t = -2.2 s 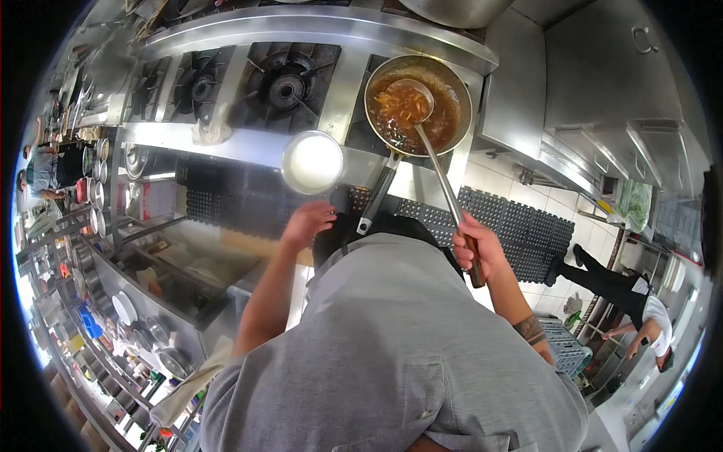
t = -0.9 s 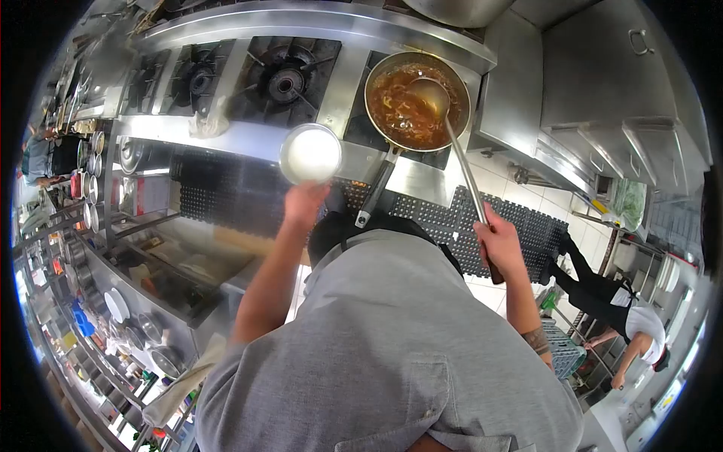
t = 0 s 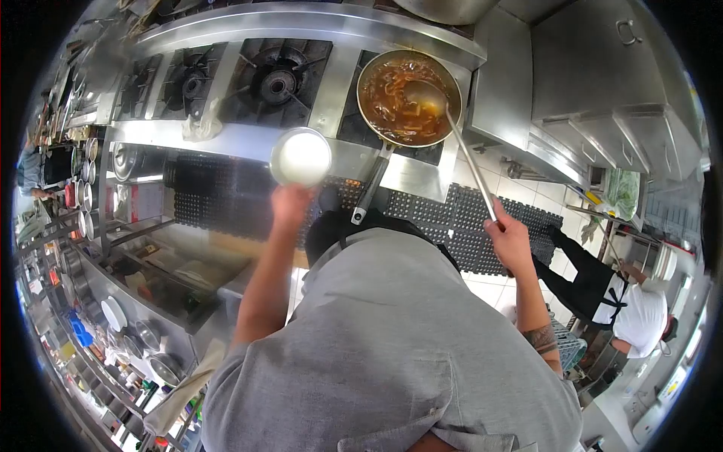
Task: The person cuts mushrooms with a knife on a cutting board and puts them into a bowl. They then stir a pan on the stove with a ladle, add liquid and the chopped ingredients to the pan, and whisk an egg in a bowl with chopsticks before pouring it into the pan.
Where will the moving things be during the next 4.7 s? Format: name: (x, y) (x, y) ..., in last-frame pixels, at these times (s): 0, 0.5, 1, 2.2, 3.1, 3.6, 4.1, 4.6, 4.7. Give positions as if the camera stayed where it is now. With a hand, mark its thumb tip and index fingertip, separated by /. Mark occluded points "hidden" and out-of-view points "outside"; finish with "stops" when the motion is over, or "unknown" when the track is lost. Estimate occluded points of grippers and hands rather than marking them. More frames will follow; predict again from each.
long steel ladle with wooden handle: (470, 164) (438, 170) (486, 136) hidden hidden hidden hidden (386, 144) (422, 146)
small steel bowl of white liquid: (300, 157) (296, 157) (297, 158) (137, 222) (104, 96) (98, 99) stops
steel mixing bowl: (131, 344) (131, 344) (131, 344) (131, 344) (131, 344) (131, 344) (138, 348) (108, 285) (109, 255)
left hand: (299, 182)/(300, 175) (294, 184)/(297, 178) (295, 181)/(298, 177) (141, 242)/(144, 233) (144, 299)/(147, 297) (127, 340)/(129, 338) (140, 343)/(139, 340) (122, 298)/(120, 295) (121, 272)/(121, 268)
right hand: (485, 224)/(490, 199) (460, 212)/(453, 200) (492, 210)/(497, 184) (153, 210)/(157, 207) (112, 105)/(116, 95) (102, 132)/(108, 127) (143, 155)/(147, 155) (415, 184)/(429, 191) (442, 191)/(460, 192)

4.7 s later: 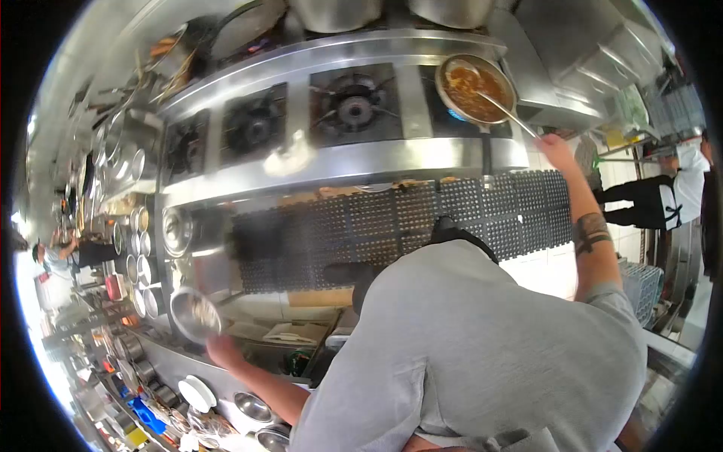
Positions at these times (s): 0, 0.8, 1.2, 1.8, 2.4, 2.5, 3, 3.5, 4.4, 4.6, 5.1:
long steel ladle with wooden handle: (508, 114) (526, 120) (553, 108) (576, 101) (585, 105) (583, 104) (578, 100) (580, 102) (579, 107) (564, 105) (571, 116)
steel mixing bowl: (195, 315) (415, 128) (424, 116) (479, 73) (491, 71) (494, 72) (489, 68) (490, 68) (499, 68) (478, 59) (436, 159)
left hand: (215, 332)/(214, 328) (402, 155)/(398, 153) (412, 141)/(406, 139) (463, 85)/(459, 84) (476, 81)/(473, 78) (478, 81)/(474, 79) (472, 77)/(469, 74) (470, 71)/(466, 68) (479, 74)/(478, 73) (464, 70)/(458, 71) (444, 181)/(435, 180)
right hand: (537, 139)/(546, 139) (537, 164)/(535, 152) (578, 153)/(566, 136) (602, 136)/(592, 115) (603, 137)/(593, 118) (603, 139)/(592, 120) (600, 137)/(589, 117) (599, 139)/(589, 119) (600, 143)/(590, 124) (582, 143)/(573, 124) (583, 137)/(578, 136)

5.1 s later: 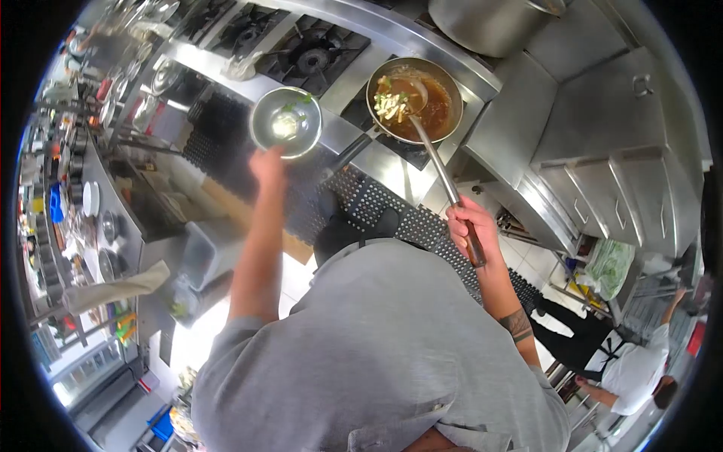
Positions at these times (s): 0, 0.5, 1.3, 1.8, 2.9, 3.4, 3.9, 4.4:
long steel ladle with wooden handle: (436, 162) (478, 137) (458, 179) (458, 179) hidden hidden hidden hidden
steel mixing bowl: (286, 122) (297, 108) (401, 69) (385, 48) (111, 234) (129, 237) (118, 234) (116, 236)
steel mixing bowl: (110, 227) (110, 227) (110, 227) (110, 227) (110, 227) (111, 229) (95, 236) (95, 236)
left hand: (281, 144)/(278, 139) (285, 135)/(285, 129) (375, 57)/(371, 54) (360, 44)/(356, 42) (113, 242)/(116, 242) (131, 246)/(132, 246) (118, 235)/(122, 235) (118, 246)/(123, 247)
right hand: (457, 208)/(452, 202) (482, 210)/(492, 176) (421, 89)/(414, 73) (413, 94)/(412, 90) (208, 118)/(210, 111) (106, 222)/(110, 215) (73, 187)/(75, 188) (34, 192)/(33, 194)

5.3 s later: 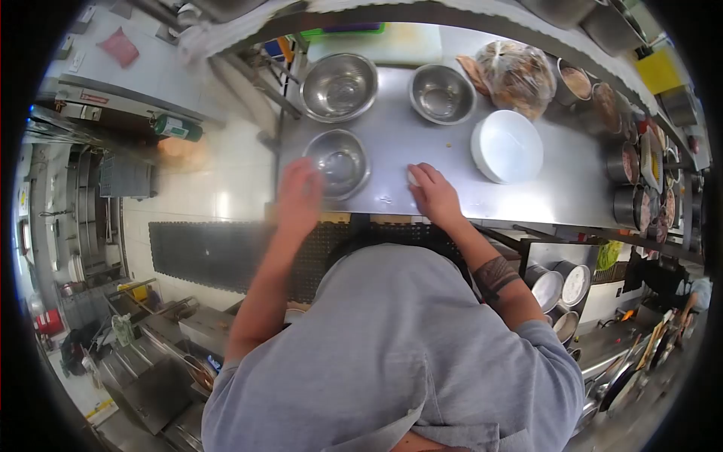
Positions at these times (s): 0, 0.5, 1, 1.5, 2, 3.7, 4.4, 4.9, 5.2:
steel mixing bowl: (336, 164) (336, 164) (336, 164) (336, 164) (336, 164) (351, 167) (333, 166) (335, 170) (334, 176)
white egg: (413, 177) (318, 163) (327, 157) (324, 137) (231, 171) hidden hidden hidden hidden
long wooden chopsticks: hidden hidden hidden hidden hidden outside (313, 254) (327, 256) (338, 251)
left hand: (317, 174)/(313, 167) (313, 169)/(316, 149) (323, 162)/(329, 147) (312, 152)/(321, 139) (230, 172)/(228, 155) (325, 169)/(331, 173) (314, 174)/(318, 173) stops
right hand: (414, 182)/(414, 163) (322, 162)/(319, 155) (325, 162)/(329, 146) (338, 157)/(333, 134) (235, 174)/(234, 155) outside (312, 251)/(317, 236) (331, 244)/(330, 230) (336, 241)/(331, 232)

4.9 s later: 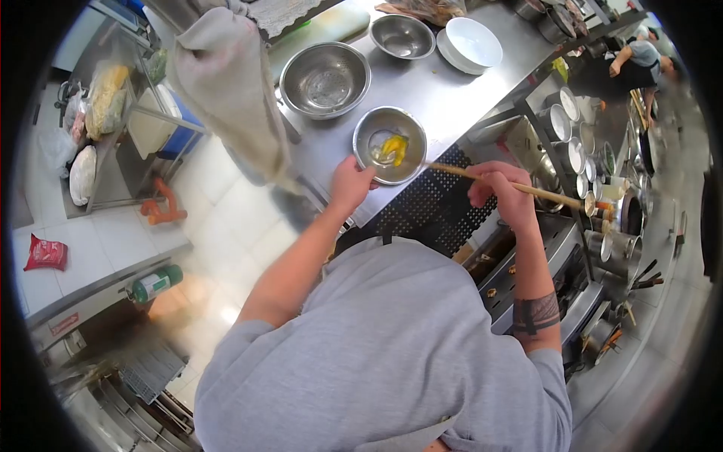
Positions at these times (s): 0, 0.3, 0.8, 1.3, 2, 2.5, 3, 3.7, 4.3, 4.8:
steel mixing bowl: (390, 145) (394, 150) (399, 156) (415, 158) (439, 165) (439, 161) (448, 167) (490, 182) (586, 236) (596, 264)
long wooden chopsticks: (497, 181) (502, 170) (499, 170) (532, 189) (570, 206) (576, 202) (586, 210) (622, 248) (626, 342) (599, 344)
left hand: (372, 168)/(371, 163) (373, 168)/(373, 164) (378, 171)/(378, 168) (388, 174)/(390, 168) (408, 176)/(409, 170) (410, 171)/(411, 168) (419, 176)/(419, 173) (460, 184)/(458, 182) (570, 230)/(570, 227) (588, 257)/(588, 256)
right hand: (494, 168)/(476, 164) (494, 164)/(476, 167) (494, 158)/(478, 165) (524, 169)/(506, 174) (547, 190)/(531, 194) (549, 185)/(530, 188) (561, 186)/(546, 189) (588, 221)/(575, 223) (618, 349)/(617, 341) (597, 340)/(598, 339)

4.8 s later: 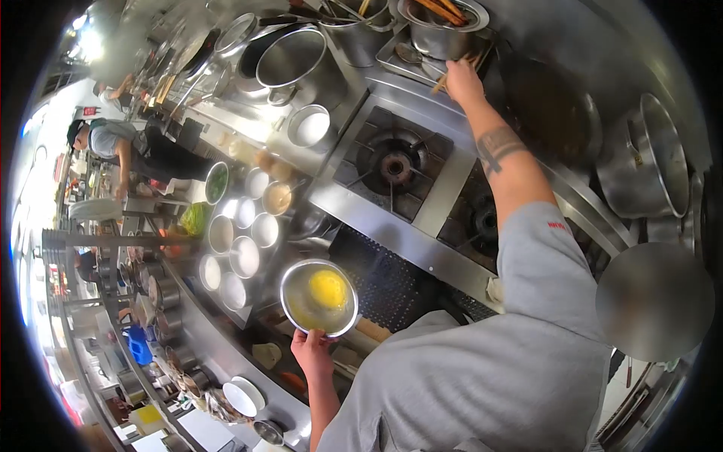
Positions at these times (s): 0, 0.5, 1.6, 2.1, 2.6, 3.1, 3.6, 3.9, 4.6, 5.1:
long steel ladle with wooden handle: hidden (632, 373) (637, 373) (644, 387) (642, 382) (650, 385) (654, 374) (650, 377) (654, 376) (656, 373)
steel mixing bowl: (319, 297) (399, 342) (573, 383) (596, 386) (604, 370) (608, 363) (625, 351) (642, 343) (664, 327) (669, 315)
long wooden chopsticks: (454, 71) (506, 124) hidden hidden hidden hidden hidden hidden hidden hidden
left hand: (318, 325)/(317, 322) (392, 362)/(390, 358) (560, 399)/(561, 397) (587, 400)/(583, 400) (593, 385)/(594, 381) (599, 377)/(598, 375) (617, 366)/(612, 361) (632, 357)/(631, 352) (656, 336)/(654, 334) (663, 322)/(660, 320)
right hand: (449, 70)/(447, 64) (535, 304)/(536, 297) (624, 381)/(623, 374) (629, 386)/(627, 382) (630, 388)/(632, 380) (633, 400)/(635, 392) (631, 391)/(640, 378) (630, 389)/(637, 376) (635, 384)/(641, 370) (637, 382)/(642, 368)

